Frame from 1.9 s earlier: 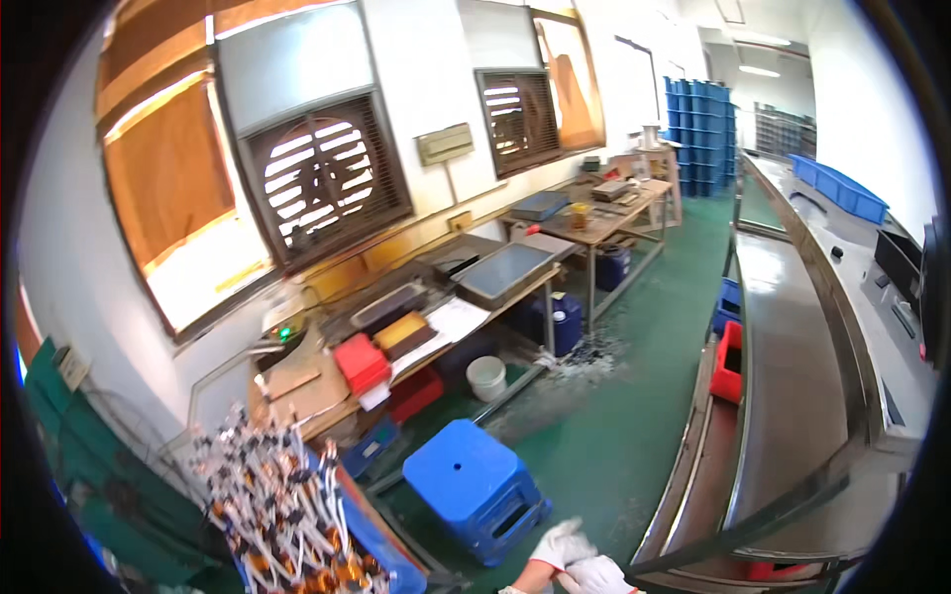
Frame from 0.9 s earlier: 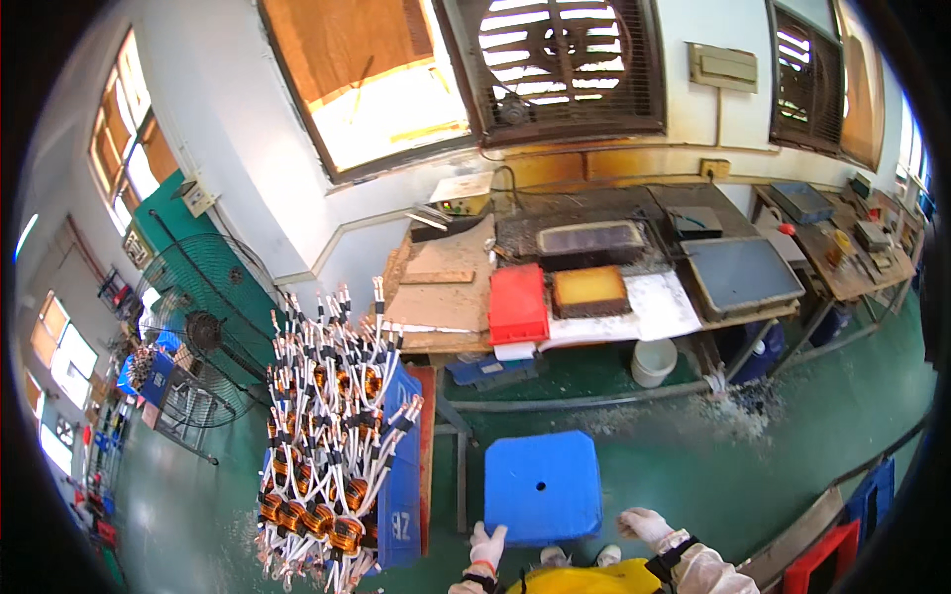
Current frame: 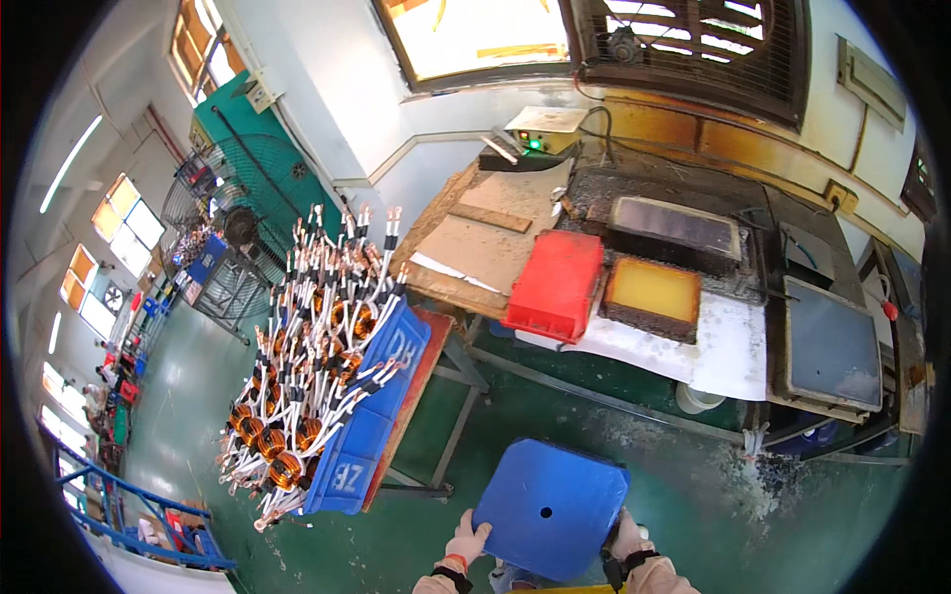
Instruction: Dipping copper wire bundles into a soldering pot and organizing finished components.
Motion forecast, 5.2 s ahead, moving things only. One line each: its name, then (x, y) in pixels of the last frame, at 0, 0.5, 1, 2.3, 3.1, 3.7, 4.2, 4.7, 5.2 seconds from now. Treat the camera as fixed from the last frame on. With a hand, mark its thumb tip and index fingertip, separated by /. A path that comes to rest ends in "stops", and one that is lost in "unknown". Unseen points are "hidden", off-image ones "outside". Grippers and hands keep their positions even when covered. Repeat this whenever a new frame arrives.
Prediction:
red plastic bin: (556, 284) (556, 284) (556, 284) (556, 284) (592, 274) (735, 344) (733, 326) stops
green-handled pliers: (799, 252) (799, 252) (799, 252) (799, 252) (799, 252) (799, 252) (799, 252) (799, 273) (786, 232)
left hand: (488, 525)/(466, 510) (489, 528)/(460, 519) (650, 532)/(642, 521) (420, 323)/(414, 312) (399, 352)/(373, 321) (401, 357)/(371, 322) (399, 360)/(364, 318) (402, 365)/(363, 328) (405, 360)/(368, 334)
right hand: (618, 508)/(601, 508) (710, 522)/(711, 525) (711, 556)/(708, 554) (590, 359)/(573, 365) (625, 357)/(616, 348) (752, 411)/(750, 405) (783, 387)/(783, 410) (800, 285)/(801, 287) (783, 240)/(789, 242)

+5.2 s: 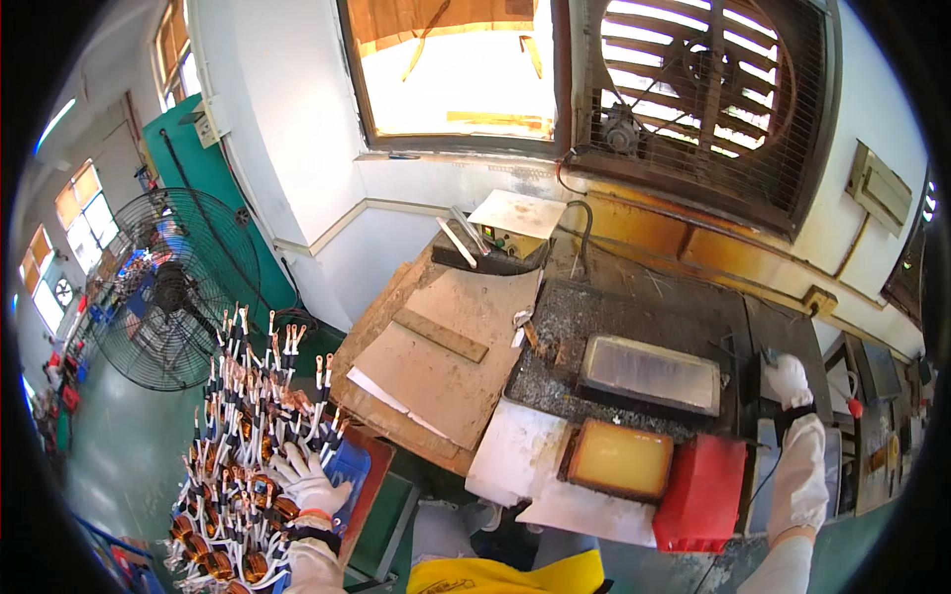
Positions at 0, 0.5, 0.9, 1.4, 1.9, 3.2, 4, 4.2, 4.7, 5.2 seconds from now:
green-handled pliers: (770, 361) (517, 451) (506, 450) stops
silver solder bar: (456, 244) (456, 244) (456, 244) (460, 245) (462, 241) (704, 384) (686, 381) (686, 382) (691, 390) (694, 390)
left hand: (349, 488)/(308, 455) (362, 483)/(319, 449) (366, 484)/(326, 456) (364, 499)/(331, 477) (360, 504)/(332, 483) (349, 486)/(312, 451) (348, 488)/(311, 452) stops
right hand: (766, 370)/(771, 370) (515, 466)/(533, 465) (491, 414)/(510, 413) (486, 273)/(492, 274) (482, 266)/(487, 267) (751, 398)/(762, 395) (723, 390)/(730, 383) stops

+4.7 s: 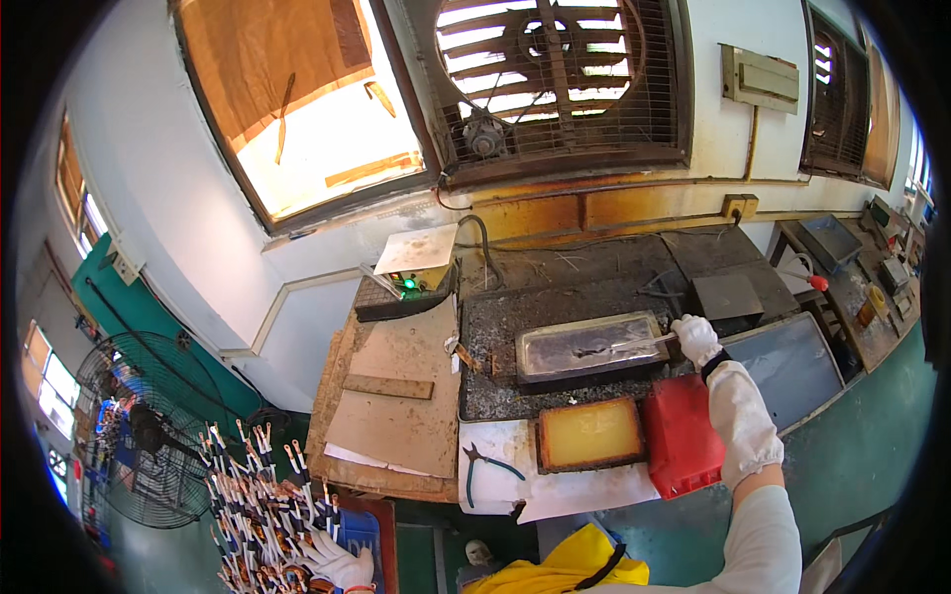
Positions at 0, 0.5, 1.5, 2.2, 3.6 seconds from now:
left hand: (367, 551)/(317, 531) (367, 552)/(317, 533) (366, 552)/(316, 533) (371, 549)/(320, 530) (351, 561)/(327, 552)
right hand: (679, 335)/(678, 332) (677, 334)/(679, 329) (679, 331)/(671, 324) (691, 339)/(685, 329) (670, 465)/(686, 431)

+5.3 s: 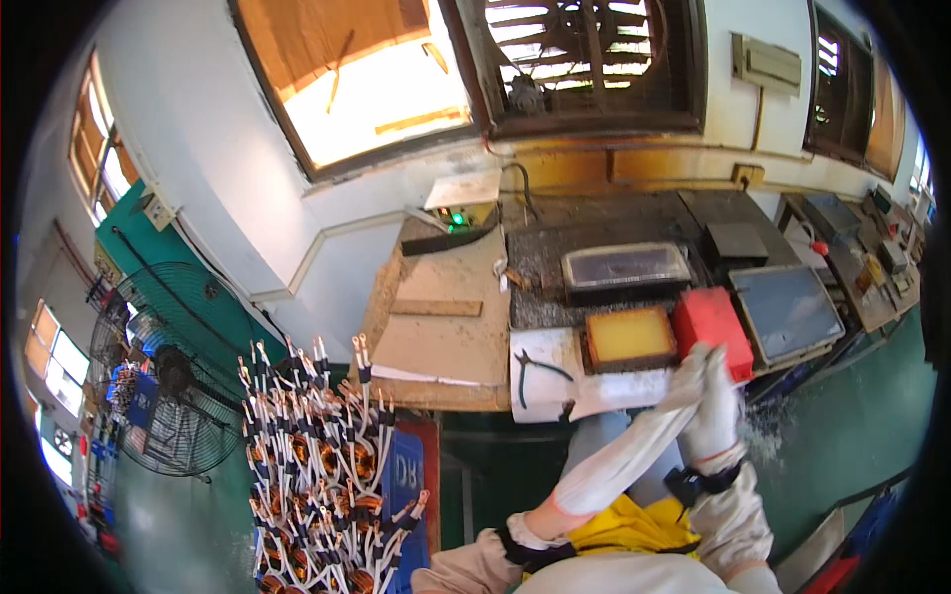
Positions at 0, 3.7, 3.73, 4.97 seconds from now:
right hand: (734, 346)/(700, 347) (866, 160)/(846, 158) (863, 161)/(843, 159) (881, 279)/(868, 255)

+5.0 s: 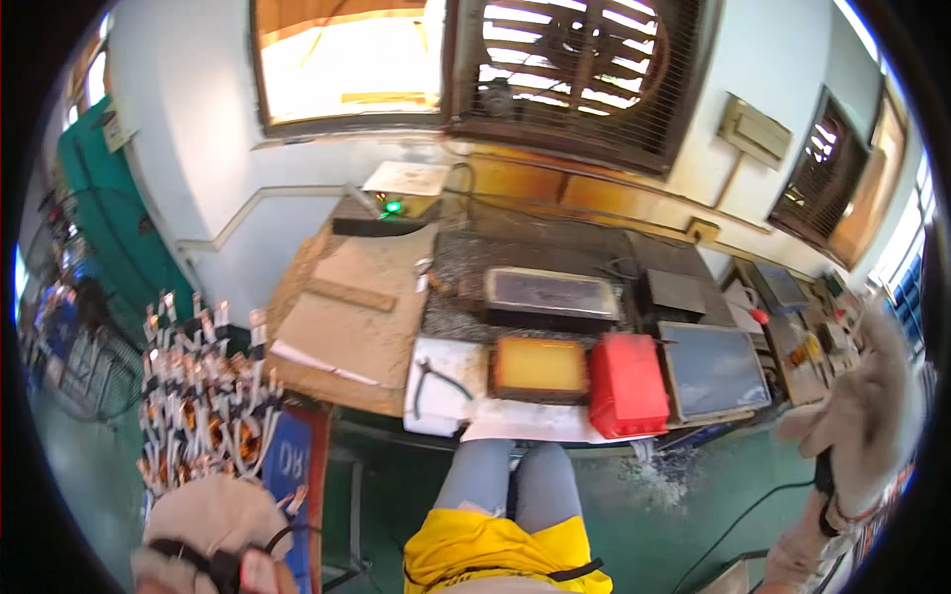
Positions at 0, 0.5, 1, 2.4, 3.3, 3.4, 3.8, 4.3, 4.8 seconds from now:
right hand: (848, 395)/(840, 365) (700, 414)/(705, 386) (649, 368)/(624, 364) (410, 487)/(418, 484) (420, 540)/(430, 535) (443, 508)/(449, 507) (539, 463)/(541, 470) (530, 473)/(529, 468) (522, 486)/(526, 491)

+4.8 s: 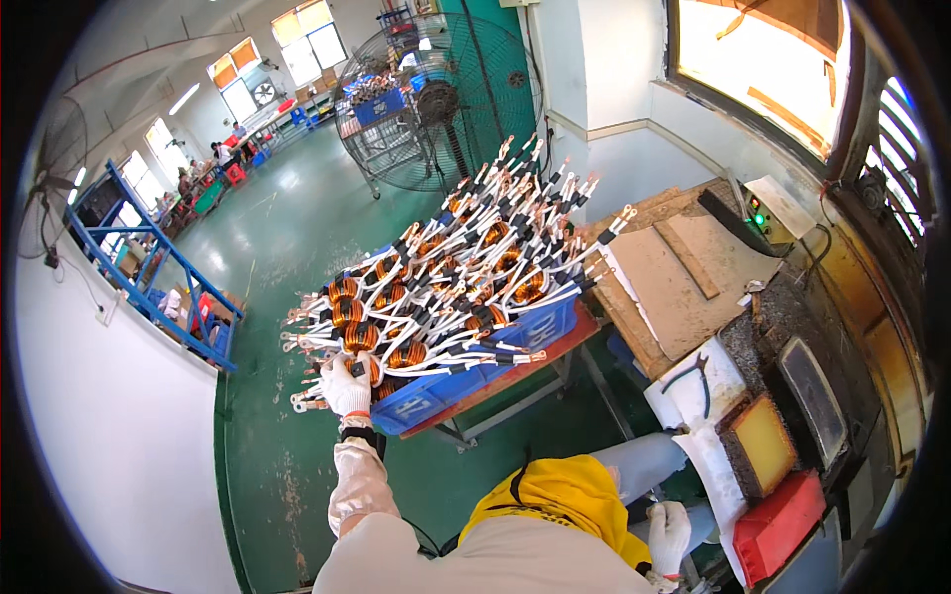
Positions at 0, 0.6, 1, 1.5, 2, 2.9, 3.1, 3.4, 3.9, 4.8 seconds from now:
copper coil with white leads: (361, 371) (345, 324) (591, 395) (685, 498) (735, 557) (712, 586) (713, 578) (677, 536) (645, 487) (643, 483)
left hand: (362, 355)/(344, 358) (340, 302)/(329, 301) (588, 407)/(596, 403) (683, 529)/(705, 523) (623, 475)/(625, 465) (666, 559)/(664, 551) (683, 548)/(693, 540) (687, 508)/(696, 517) (655, 463)/(663, 474) (649, 457)/(652, 471)
right hand: (661, 509)/(656, 515) (665, 506)/(665, 508) (610, 475)/(647, 433) (650, 514)/(691, 491) (701, 560)/(743, 557) (680, 584)/(732, 578) (681, 582)/(733, 570) (655, 549)/(704, 531) (704, 505)/(718, 486) (820, 542)/(820, 542)

